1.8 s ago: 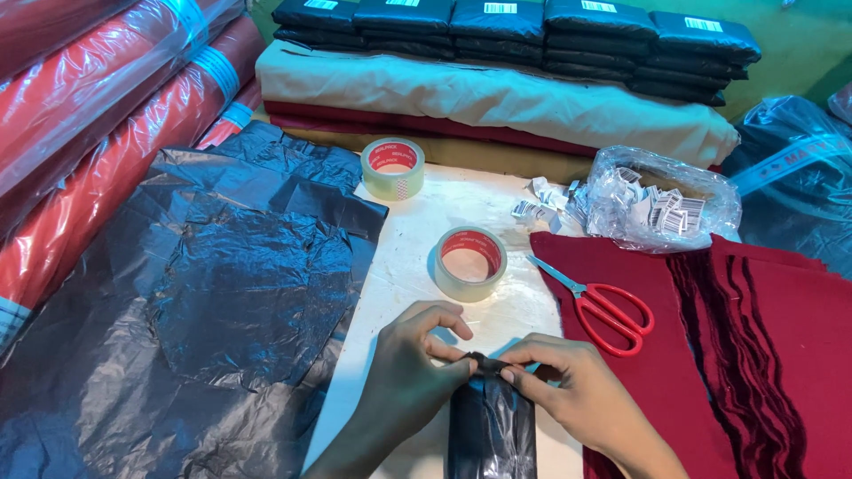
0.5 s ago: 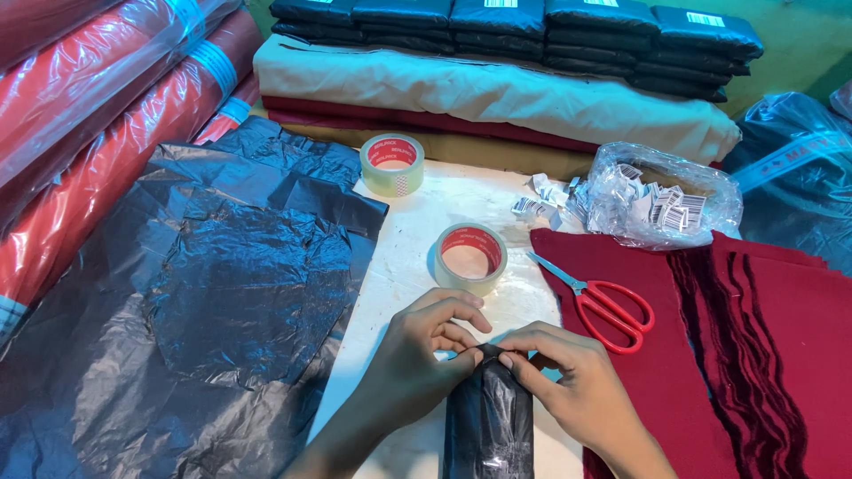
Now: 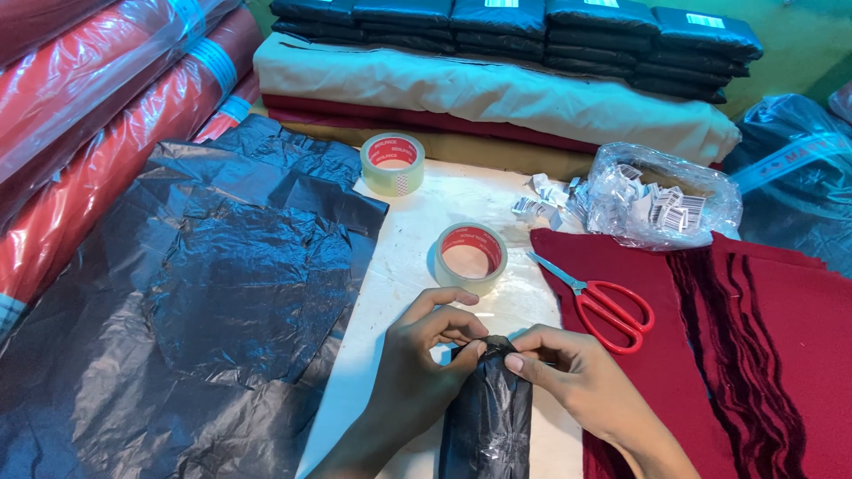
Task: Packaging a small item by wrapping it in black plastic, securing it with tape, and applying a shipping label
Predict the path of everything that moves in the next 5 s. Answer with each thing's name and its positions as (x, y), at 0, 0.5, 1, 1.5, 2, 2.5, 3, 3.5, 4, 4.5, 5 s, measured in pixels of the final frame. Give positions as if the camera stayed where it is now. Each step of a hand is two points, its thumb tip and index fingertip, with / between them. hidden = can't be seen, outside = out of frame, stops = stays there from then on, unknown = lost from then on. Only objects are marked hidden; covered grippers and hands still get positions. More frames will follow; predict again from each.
small black plastic-wrapped package: (486, 416) (488, 423) (482, 434) (479, 437) (482, 443) (484, 445) stops
left hand: (480, 348)/(485, 336) (470, 356)/(481, 333) (469, 366)/(483, 351) (466, 374)/(484, 365) (469, 399)/(483, 379) (469, 400)/(488, 373) (468, 406)/(486, 385) (469, 403)/(485, 355) (472, 400)/(482, 376) (449, 428)/(470, 383) (475, 415)/(469, 394)
right hand: (507, 359)/(501, 365) (507, 360)/(502, 363) (497, 375)/(486, 367) (502, 388)/(490, 386) (501, 401)/(487, 393) (500, 367)/(491, 356) (517, 377)/(517, 384) (524, 368)/(531, 380) (502, 373)/(524, 368) (499, 386)/(508, 382) (495, 396)/(492, 407)

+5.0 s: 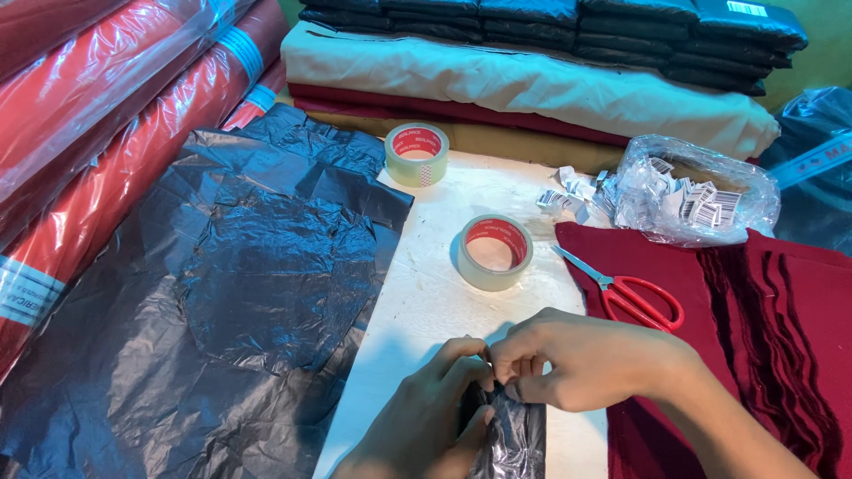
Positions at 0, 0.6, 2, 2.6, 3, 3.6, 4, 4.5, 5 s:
small black plastic-wrapped package: (507, 440) (504, 438) (502, 436) (507, 444) (555, 395) (512, 431) (507, 431) (496, 406) (504, 416)
left hand: (497, 407)/(489, 386) (491, 398)/(485, 384) (467, 400)/(481, 388) (481, 394)/(473, 381) (457, 371)/(456, 359) (498, 430)/(489, 387) (498, 432)/(500, 393) (530, 447)/(513, 372) (495, 431)/(500, 376)
right hand: (516, 389)/(512, 400) (516, 391)/(516, 394) (512, 378)/(537, 372) (529, 404)/(546, 393) (610, 365)/(631, 352) (577, 409)/(578, 376) (594, 411)/(600, 376) (520, 440)/(526, 384) (536, 455)/(541, 399)

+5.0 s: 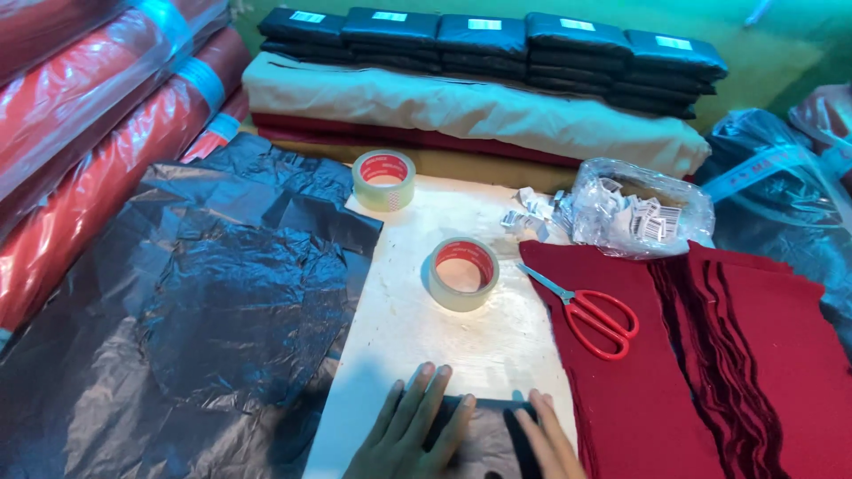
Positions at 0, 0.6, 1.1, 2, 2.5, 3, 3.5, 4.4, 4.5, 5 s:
small black plastic-wrapped package: (477, 439) (461, 436) (469, 389) (522, 413) stops
small white barcode label: hidden hidden (631, 212) (587, 265) (500, 332) (501, 346) (497, 342) (501, 346) (498, 350) (494, 328)
left hand: (469, 454)/(471, 399) (525, 426)/(562, 416) (571, 432)/(566, 413) (560, 363)/(572, 363) (488, 330)/(482, 332) (506, 336)/(497, 341) (496, 336)/(491, 338) (503, 358)/(497, 344) (508, 359)/(500, 347) (499, 346)/(509, 326)
right hand: (512, 471)/(514, 415) (670, 238)/(652, 227) (626, 218)/(626, 202) (610, 247)/(590, 254) (507, 331)/(500, 334) (508, 342)/(506, 348) (507, 343)/(503, 345) (521, 342)/(509, 332) stops

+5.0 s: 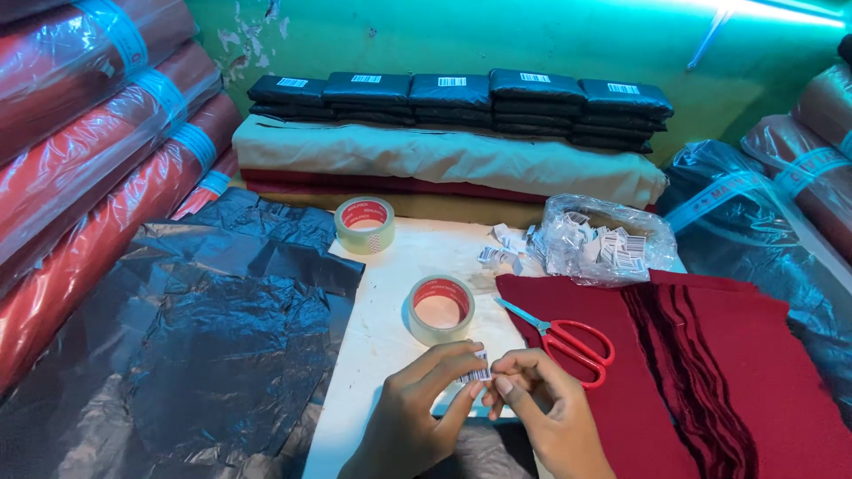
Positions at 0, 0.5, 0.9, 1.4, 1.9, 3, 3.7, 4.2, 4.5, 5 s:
left hand: (478, 385)/(485, 366) (478, 389)/(489, 373) (482, 391)/(491, 373) (483, 391)/(492, 373) (484, 397)/(494, 377) (478, 406)/(495, 379) (481, 396)/(494, 376) (482, 396)/(493, 376) (481, 396)/(492, 378) (487, 399)/(491, 389)
right hand: (498, 379)/(492, 371) (496, 386)/(490, 384) (498, 385)/(490, 384) (498, 390)/(492, 384) (499, 384)/(488, 387) (507, 392)/(503, 393) (496, 391)/(494, 390) stops

